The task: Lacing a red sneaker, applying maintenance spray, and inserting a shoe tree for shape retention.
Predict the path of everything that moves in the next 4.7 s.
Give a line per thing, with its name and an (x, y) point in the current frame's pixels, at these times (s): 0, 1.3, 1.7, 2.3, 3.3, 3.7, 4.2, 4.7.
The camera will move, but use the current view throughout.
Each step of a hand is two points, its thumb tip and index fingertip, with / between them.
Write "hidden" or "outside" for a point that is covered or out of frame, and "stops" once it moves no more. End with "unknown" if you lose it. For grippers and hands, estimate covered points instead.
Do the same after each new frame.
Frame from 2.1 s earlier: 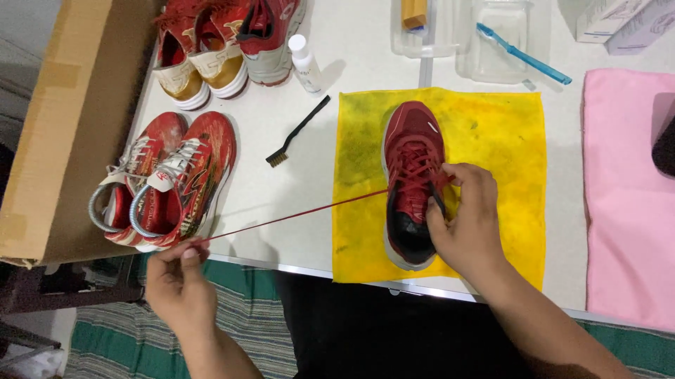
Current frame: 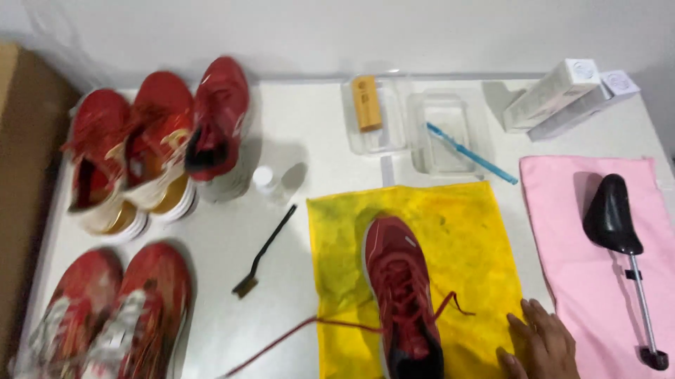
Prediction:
dark red sneaker with black lining: (403, 300) (403, 300) (403, 300) (403, 300) (417, 314) (409, 313) (413, 328) (422, 323)
right hand: (503, 350)/(514, 315) (486, 355)/(494, 317) (520, 361)/(520, 322) (525, 361)/(524, 326) (520, 337)/(530, 319) (515, 345)/(521, 322) (526, 346)/(524, 325) (532, 338)/(532, 320)

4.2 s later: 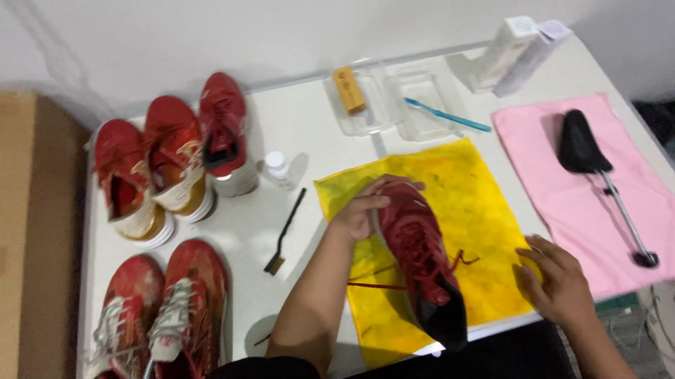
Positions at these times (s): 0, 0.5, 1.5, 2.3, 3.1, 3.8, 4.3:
pale lavender product box: (532, 59) (532, 59) (532, 59) (532, 59) (532, 59) (527, 59) (540, 70)
left hand: (391, 203)/(410, 183) (402, 204)/(417, 175) (400, 192)/(406, 182) stops
right hand: (525, 268)/(520, 251) (530, 263)/(527, 247) (508, 330)/(536, 296) (473, 344)/(477, 309) (588, 97)/(574, 84) (551, 45)/(554, 33) (555, 73)/(570, 42)

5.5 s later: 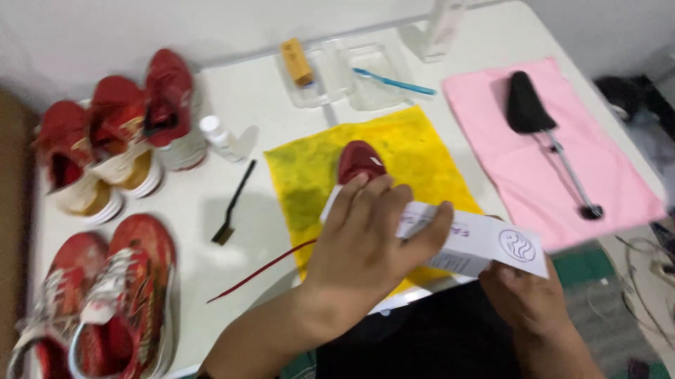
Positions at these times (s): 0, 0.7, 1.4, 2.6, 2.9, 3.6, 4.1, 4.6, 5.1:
dark red sneaker with black lining: (361, 166) (361, 166) (361, 166) (361, 166) (361, 166) (361, 166) (361, 166) (361, 166) (374, 217)
pale lavender product box: (443, 237) (409, 196) (409, 188) (280, 101) (276, 97) (278, 104) stops
white spray bottle with black logo: hidden hidden hidden (509, 223) (520, 231) (515, 238) (516, 200) (510, 212) (505, 210)
small clear bottle cap: hidden hidden hidden (550, 200) (554, 202) (501, 205) (467, 208) stops
left hand: (413, 215)/(448, 209) (411, 177)/(420, 186) (411, 170)/(417, 181) (298, 126)/(264, 108) (292, 126)/(257, 101) (398, 196)/(407, 176) (373, 188)/(388, 170) (366, 178)/(375, 164) (357, 230)/(364, 215)
right hand: (498, 269)/(488, 237) (463, 229)/(441, 204) (470, 235)/(437, 222) (539, 209)/(521, 197) (546, 206)/(531, 205) (525, 208)/(507, 216) (512, 205)/(530, 176) (490, 212)/(498, 201) (482, 214)/(496, 196)

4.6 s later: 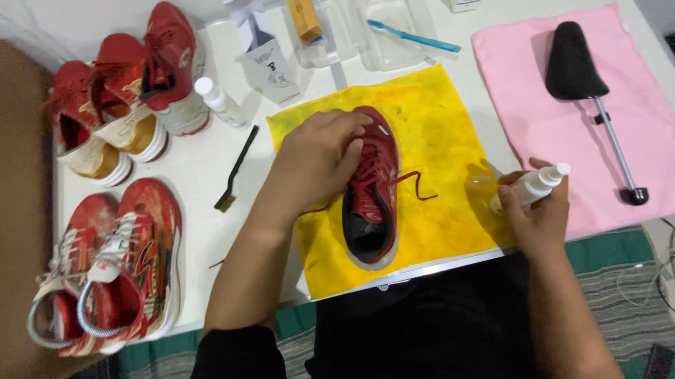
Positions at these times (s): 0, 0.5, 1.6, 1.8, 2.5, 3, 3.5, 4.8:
dark red sneaker with black lining: (371, 187) (370, 189) (391, 179) (396, 182) (395, 181) (395, 182) (395, 180) (390, 183)
white spray bottle with black logo: (529, 188) (525, 186) (532, 186) (528, 188) (527, 251) (514, 229) (507, 231) (465, 216)
left hand: (359, 148)/(370, 132) (352, 203)/(360, 187) (388, 166)/(380, 160) (399, 173)/(389, 166) (398, 176)/(379, 172) (400, 175)/(382, 170) stops
right hand: (506, 188)/(517, 176) (497, 190)/(517, 170) (531, 187)/(528, 175) (527, 188)/(525, 175) (553, 235)/(505, 202) (503, 228)/(513, 171) (525, 214)/(504, 164) (485, 211)/(435, 211)

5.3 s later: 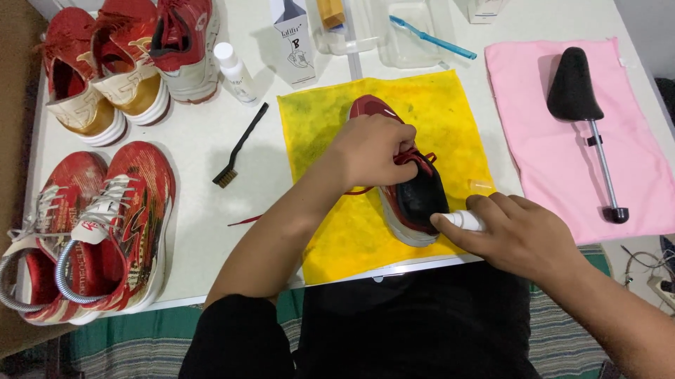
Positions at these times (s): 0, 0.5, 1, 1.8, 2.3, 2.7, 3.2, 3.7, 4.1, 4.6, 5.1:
white spray bottle with black logo: (471, 221) (475, 221) (463, 199) (466, 179) (467, 177) (462, 185) (543, 288) (531, 265) (444, 242) (455, 253) (460, 257)
small clear bottle cap: (480, 185) (480, 185) (480, 185) (480, 185) (480, 185) (480, 185) (480, 185) (480, 185) (480, 185) (480, 185) (503, 205)
left hand: (414, 165)/(397, 158) (413, 165)/(396, 159) (411, 166)/(395, 159) (413, 165)/(402, 161) (412, 164)/(402, 159) (404, 148)/(389, 140) (339, 110)/(338, 101) (531, 317)/(514, 264) (460, 281)/(443, 249) (455, 285)/(440, 254) (455, 289)/(442, 260)
right hand: (487, 217)/(441, 220) (488, 218)/(442, 217) (485, 197)/(430, 197) (485, 191)/(422, 199) (485, 189)/(423, 197) (471, 196)/(441, 181) (530, 293)/(567, 251) (563, 285)/(542, 215) (658, 229)/(571, 188) (495, 198)/(496, 176) (516, 199)/(520, 189)

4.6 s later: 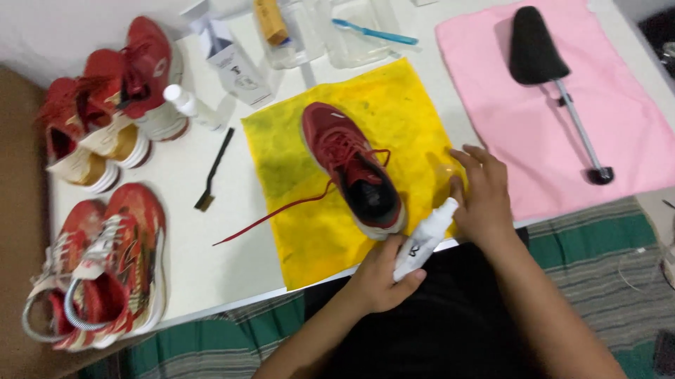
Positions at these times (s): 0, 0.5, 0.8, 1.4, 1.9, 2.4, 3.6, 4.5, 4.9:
white spray bottle with black logo: (424, 241) (425, 245) (427, 247) (424, 249) (510, 144) outside outside stops
small clear bottle cap: (447, 171) (464, 186) (463, 207) (451, 214) (561, 113) outside outside stops
left hand: (421, 274)/(408, 244) (419, 277)/(408, 250) (422, 277)/(409, 252) (421, 277)/(409, 253) (356, 280)/(357, 261) (335, 261)/(324, 245) (333, 256)/(321, 237) (329, 249)/(313, 237) (330, 250)/(315, 234)
right hand: (457, 180)/(453, 158) (476, 178)/(478, 167) (468, 214)/(470, 203) (452, 224)/(460, 216) (507, 156)/(564, 107) outside (538, 170)/(558, 149) (558, 167)/(573, 147) (563, 170)/(587, 146)

